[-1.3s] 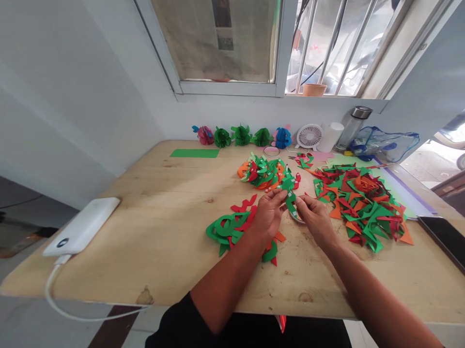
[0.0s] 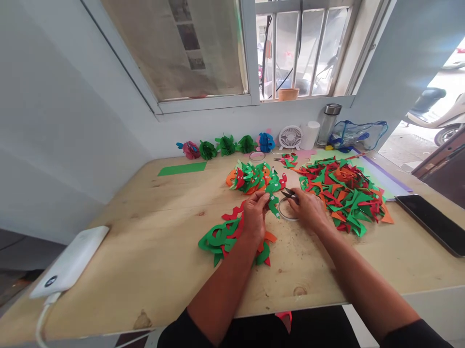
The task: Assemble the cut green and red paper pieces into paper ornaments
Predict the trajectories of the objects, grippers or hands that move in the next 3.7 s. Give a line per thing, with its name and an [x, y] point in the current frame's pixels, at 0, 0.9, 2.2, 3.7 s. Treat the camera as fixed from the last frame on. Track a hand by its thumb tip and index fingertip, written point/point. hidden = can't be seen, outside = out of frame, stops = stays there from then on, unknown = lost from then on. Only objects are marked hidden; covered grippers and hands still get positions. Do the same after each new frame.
small green paper cutout: [273, 205] [283, 207] [272, 201] [266, 198]
left hand: [270, 195]/[268, 196] [287, 206]/[282, 197] [274, 196]/[269, 189] [276, 200]/[269, 199]
right hand: [290, 200]/[291, 193] [289, 194]/[289, 198] [279, 208]/[279, 210] [291, 208]/[291, 202]

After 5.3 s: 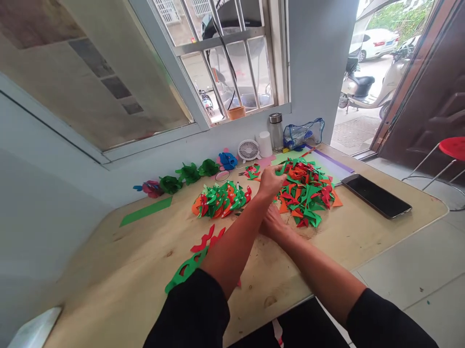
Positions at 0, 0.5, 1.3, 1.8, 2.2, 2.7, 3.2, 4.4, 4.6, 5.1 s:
small green paper cutout: [280, 171] [235, 205] [235, 224] [229, 223] [230, 222] [237, 228] [224, 223] [220, 223] [220, 223] [216, 224]
white tape roll: [257, 220] [257, 220] [250, 212] [250, 208] [249, 211] [253, 213] [244, 225] [242, 226] stops
blue-handled thread snips: hidden [254, 204] [262, 196] [253, 193] [255, 190] [253, 198] [258, 187] [248, 200] stops
left hand: [288, 175]/[289, 172] [247, 205]/[248, 205] [244, 224]/[244, 224] [240, 222]/[241, 223] [241, 222]/[242, 223] [243, 228]/[247, 213] [233, 222]/[239, 210] [229, 222]/[236, 210] stops

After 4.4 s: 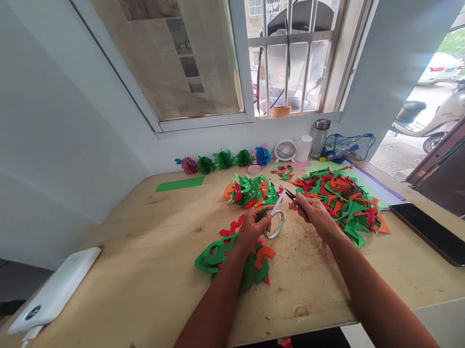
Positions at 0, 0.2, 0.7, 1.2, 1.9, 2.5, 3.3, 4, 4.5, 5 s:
small green paper cutout: [262, 215] [261, 214] [258, 214] [257, 213] [260, 214] [259, 214] [259, 214] [257, 214] [253, 212] [253, 211]
left hand: [273, 216]/[277, 206] [272, 215]/[275, 205] [271, 214]/[274, 205] [269, 214]/[272, 205] [272, 216]/[275, 209] [272, 214]/[273, 209] [271, 216]/[274, 210] [273, 212]/[273, 211] [269, 209]/[270, 207] [267, 207]/[268, 207]

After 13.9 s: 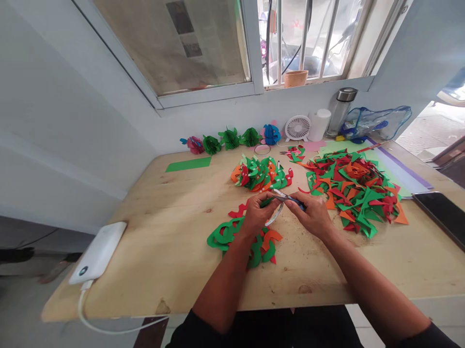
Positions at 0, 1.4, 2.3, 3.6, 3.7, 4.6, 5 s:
small green paper cutout: [266, 202] [266, 201] [273, 201] [298, 193] [289, 194] [277, 200] [278, 201]
white tape roll: [274, 214] [275, 213] hidden [307, 208] [307, 208] hidden hidden
blue-handled thread snips: [289, 198] [290, 198] [298, 192] [312, 183] [310, 184] [291, 198] [291, 198]
left hand: [281, 200]/[281, 202] [282, 199]/[281, 203] [288, 201]/[286, 195] [306, 196]/[307, 189] [299, 194]/[299, 189] [285, 198]/[284, 190] [284, 199]/[284, 193]
right hand: [286, 202]/[287, 203] [286, 202]/[288, 203] [295, 196]/[300, 194] [312, 186]/[315, 186] [308, 187]/[313, 186] [287, 200]/[295, 200] [287, 200]/[294, 200]

